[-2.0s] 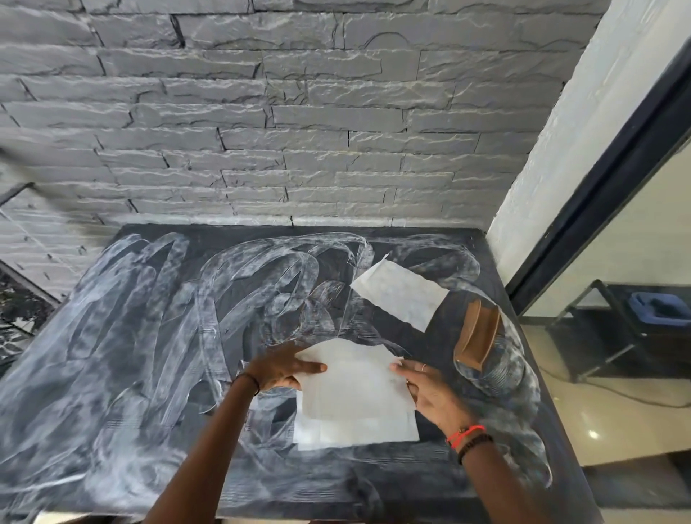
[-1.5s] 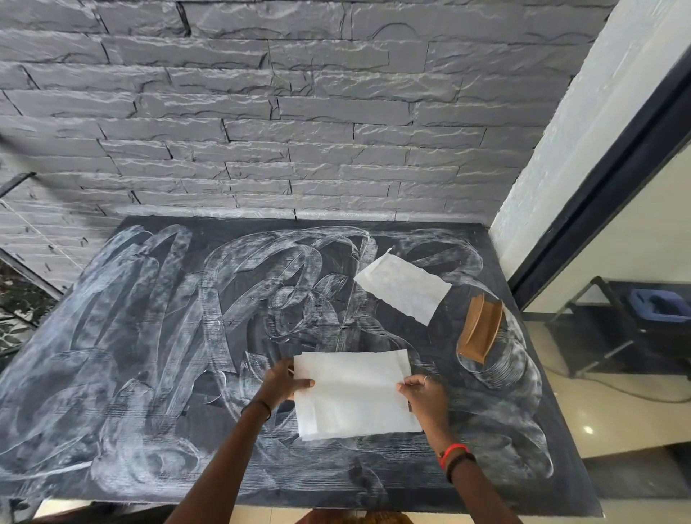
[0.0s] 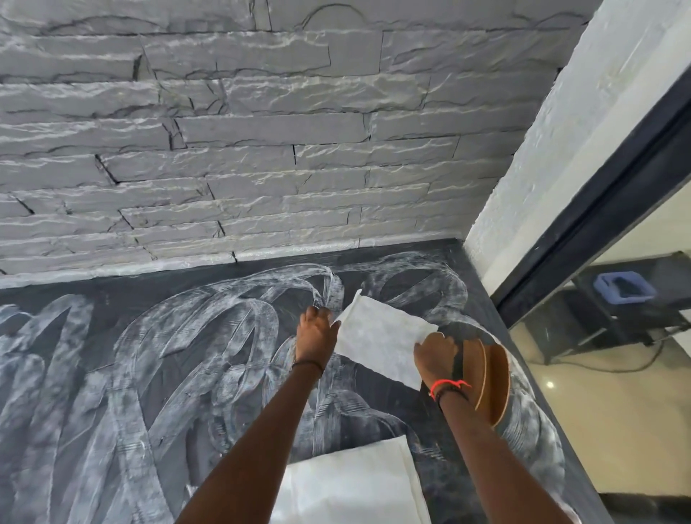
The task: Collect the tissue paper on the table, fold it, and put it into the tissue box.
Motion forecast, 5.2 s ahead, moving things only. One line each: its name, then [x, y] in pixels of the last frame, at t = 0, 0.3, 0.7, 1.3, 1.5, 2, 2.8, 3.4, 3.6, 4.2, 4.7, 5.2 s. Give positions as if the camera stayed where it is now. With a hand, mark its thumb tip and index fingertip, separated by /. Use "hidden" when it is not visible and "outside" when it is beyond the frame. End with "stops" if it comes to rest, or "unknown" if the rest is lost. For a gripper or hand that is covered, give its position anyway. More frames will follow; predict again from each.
white tissue sheet: [382, 339] [379, 336] [372, 340] [360, 417] [351, 469] [350, 518] hidden hidden hidden hidden hidden hidden
stack of white tissues: [351, 492] [351, 492] [351, 492] [351, 492] [351, 492] [351, 492] [347, 479] [369, 490] [380, 486] [391, 462] [392, 467] [414, 435]
left hand: [334, 325]/[327, 320] [336, 320]/[332, 324] [330, 336]/[329, 320] [296, 434]/[298, 401] [284, 492]/[283, 448] outside/[295, 522] [293, 485]/[282, 459] [313, 491]/[311, 474] [336, 479]/[333, 478] [349, 445]/[332, 464] [387, 483]/[370, 492] [426, 458]/[414, 421]
right hand: [422, 340]/[433, 338] [421, 337]/[423, 340] [416, 330]/[419, 322] [409, 421]/[407, 390] [409, 475]/[403, 425] outside/[396, 461] outside/[344, 515] outside/[329, 489] outside/[349, 483] [412, 477]/[415, 470] [405, 479]/[417, 464] [442, 473]/[433, 437]

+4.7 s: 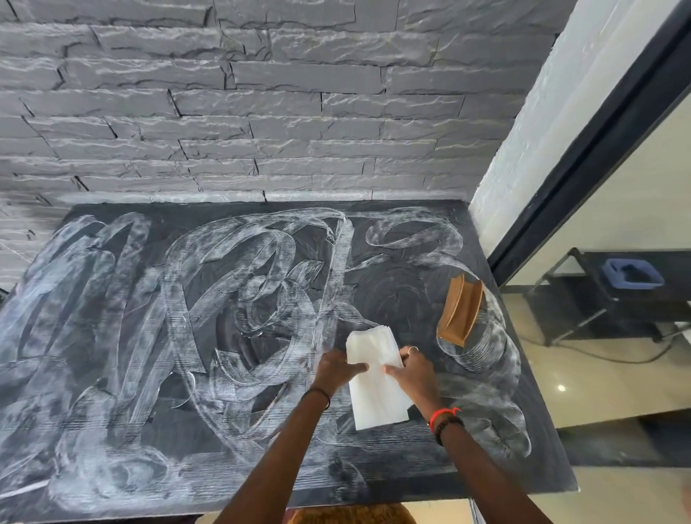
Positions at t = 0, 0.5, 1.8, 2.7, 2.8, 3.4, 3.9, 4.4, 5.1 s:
stack of white tissues: [378, 377] [401, 346] [472, 297] [462, 304] [463, 305] [455, 304] [354, 301] [130, 445] outside
brown wooden tissue holder: [460, 310] [460, 310] [454, 313] [458, 308] [458, 308] [447, 305] [344, 303] [108, 457] outside
left hand: [368, 367]/[354, 372] [397, 335]/[395, 317] [449, 305]/[443, 294] [452, 305]/[453, 296] [450, 306]/[453, 296] [439, 310]/[446, 299] [334, 325]/[344, 300] [120, 480]/[114, 450] outside
right hand: [383, 367]/[396, 361] [408, 346]/[408, 331] [483, 294]/[497, 289] [470, 276]/[483, 278] [490, 268]/[490, 279] [465, 302]/[455, 298] [360, 299]/[353, 299] [136, 438]/[119, 455] outside

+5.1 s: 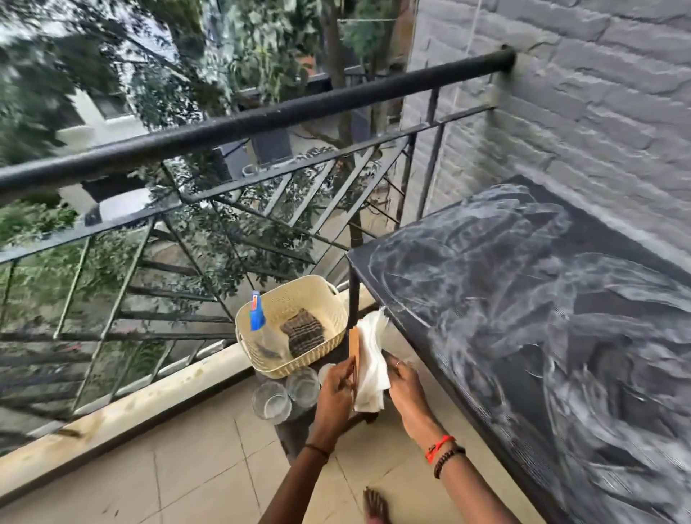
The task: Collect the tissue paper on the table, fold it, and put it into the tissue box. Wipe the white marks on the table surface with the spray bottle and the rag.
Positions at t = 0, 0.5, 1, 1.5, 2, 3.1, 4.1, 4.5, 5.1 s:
stack of white tissues: [371, 362] [361, 355] [356, 354] [355, 352] [353, 348] [351, 342] stops
clear spray bottle with blue nozzle: [266, 333] [266, 333] [266, 333] [266, 333] [266, 333] [259, 335] [256, 290] [286, 262] [405, 254]
brown checkered rag: [303, 332] [303, 332] [303, 332] [303, 332] [303, 332] [301, 334] [300, 312] [346, 268] [507, 263]
left hand: [354, 380]/[365, 360] [350, 372]/[359, 363] [345, 363]/[353, 355] [346, 361]/[351, 351] [329, 353]/[334, 357] [276, 321]/[261, 302] [266, 272]/[261, 253] [295, 238]/[298, 230] [448, 207]/[442, 205]
right hand: [377, 364]/[370, 353] [366, 358]/[358, 350] [360, 359]/[355, 349] [362, 357]/[358, 349] [362, 363]/[362, 353] [296, 331]/[316, 322] [294, 306]/[300, 301] [341, 268]/[343, 266] [501, 260]/[502, 255]

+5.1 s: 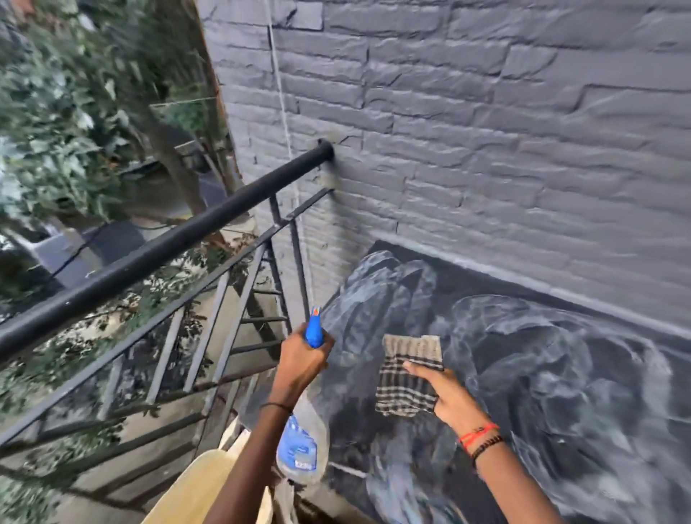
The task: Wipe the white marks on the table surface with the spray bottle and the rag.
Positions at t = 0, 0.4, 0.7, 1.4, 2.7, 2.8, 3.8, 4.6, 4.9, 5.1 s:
clear spray bottle with blue nozzle: [304, 416] [360, 350] [373, 321] [411, 319] [385, 409] [389, 414] [334, 366] [321, 343] [323, 335] [324, 332]
brown checkered rag: [409, 375] [459, 337] [464, 315] [485, 312] [460, 324] [464, 323] [412, 324] [364, 290] [362, 317] [382, 285]
left hand: [330, 341]/[322, 344] [377, 280]/[373, 289] [389, 263]/[389, 268] [450, 271]/[443, 281] [411, 343]/[401, 358] [414, 348]/[406, 363] [344, 312]/[349, 313] [329, 292]/[331, 291] [333, 283]/[332, 286] [331, 284]/[333, 283]
right hand: [402, 371]/[400, 363] [455, 332]/[450, 328] [460, 311]/[455, 306] [486, 308]/[480, 305] [458, 315]/[455, 314] [461, 316]/[459, 314] [402, 324]/[407, 318] [362, 300]/[357, 278] [368, 329]/[359, 319] [383, 292]/[379, 274]

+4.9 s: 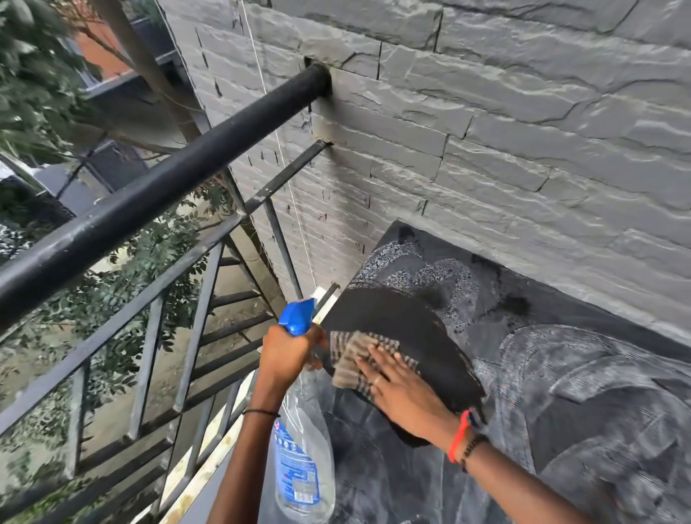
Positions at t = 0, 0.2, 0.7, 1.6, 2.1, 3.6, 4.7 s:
clear spray bottle with blue nozzle: [301, 425] [304, 418] [327, 387] [367, 363] [364, 348] [320, 369] [296, 506]
brown checkered rag: [367, 363] [399, 308] [426, 343] [449, 279] [459, 266] [367, 303] [391, 360]
left hand: [320, 331]/[319, 338] [318, 328]/[320, 333] [345, 304]/[347, 307] [389, 287]/[391, 290] [385, 276]/[386, 279] [338, 289]/[342, 292] [317, 386]/[319, 389]
right hand: [374, 390]/[363, 363] [399, 320]/[395, 290] [438, 391]/[424, 343] [456, 298]/[443, 264] [455, 275]/[453, 249] [369, 319]/[349, 286] [402, 379]/[383, 339]

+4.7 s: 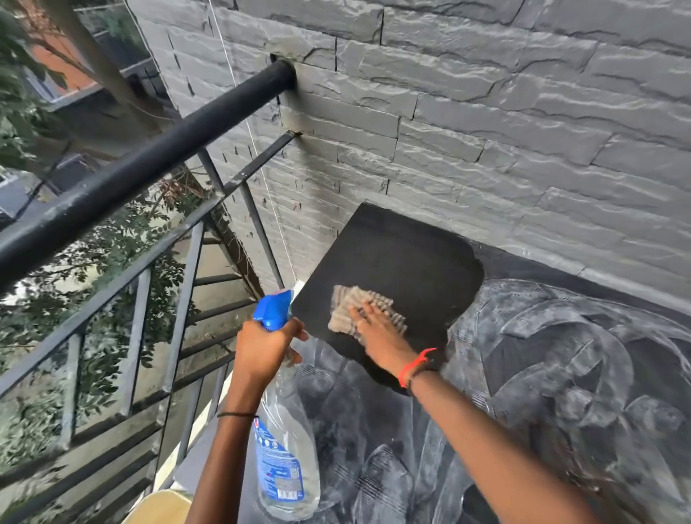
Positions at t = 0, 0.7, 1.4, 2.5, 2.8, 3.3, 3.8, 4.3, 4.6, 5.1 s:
clear spray bottle with blue nozzle: [284, 419] [282, 511] outside outside outside outside outside outside outside outside
brown checkered rag: [364, 314] [388, 353] [393, 366] [351, 403] outside [274, 507] [267, 437] [294, 418] [231, 416] [307, 334]
left hand: [297, 324]/[298, 325] [298, 397]/[299, 405] [264, 478]/[263, 500] outside outside outside outside [149, 515]/outside [150, 479]/[149, 508] [173, 449]/[163, 473]
right hand: [374, 330]/[355, 297] [403, 371]/[378, 335] [411, 385]/[383, 349] [367, 418]/[332, 385] outside/[298, 516] [312, 515]/[250, 492] [286, 447]/[244, 425] [323, 422]/[278, 401] [249, 422]/[204, 404] [312, 346]/[293, 323]

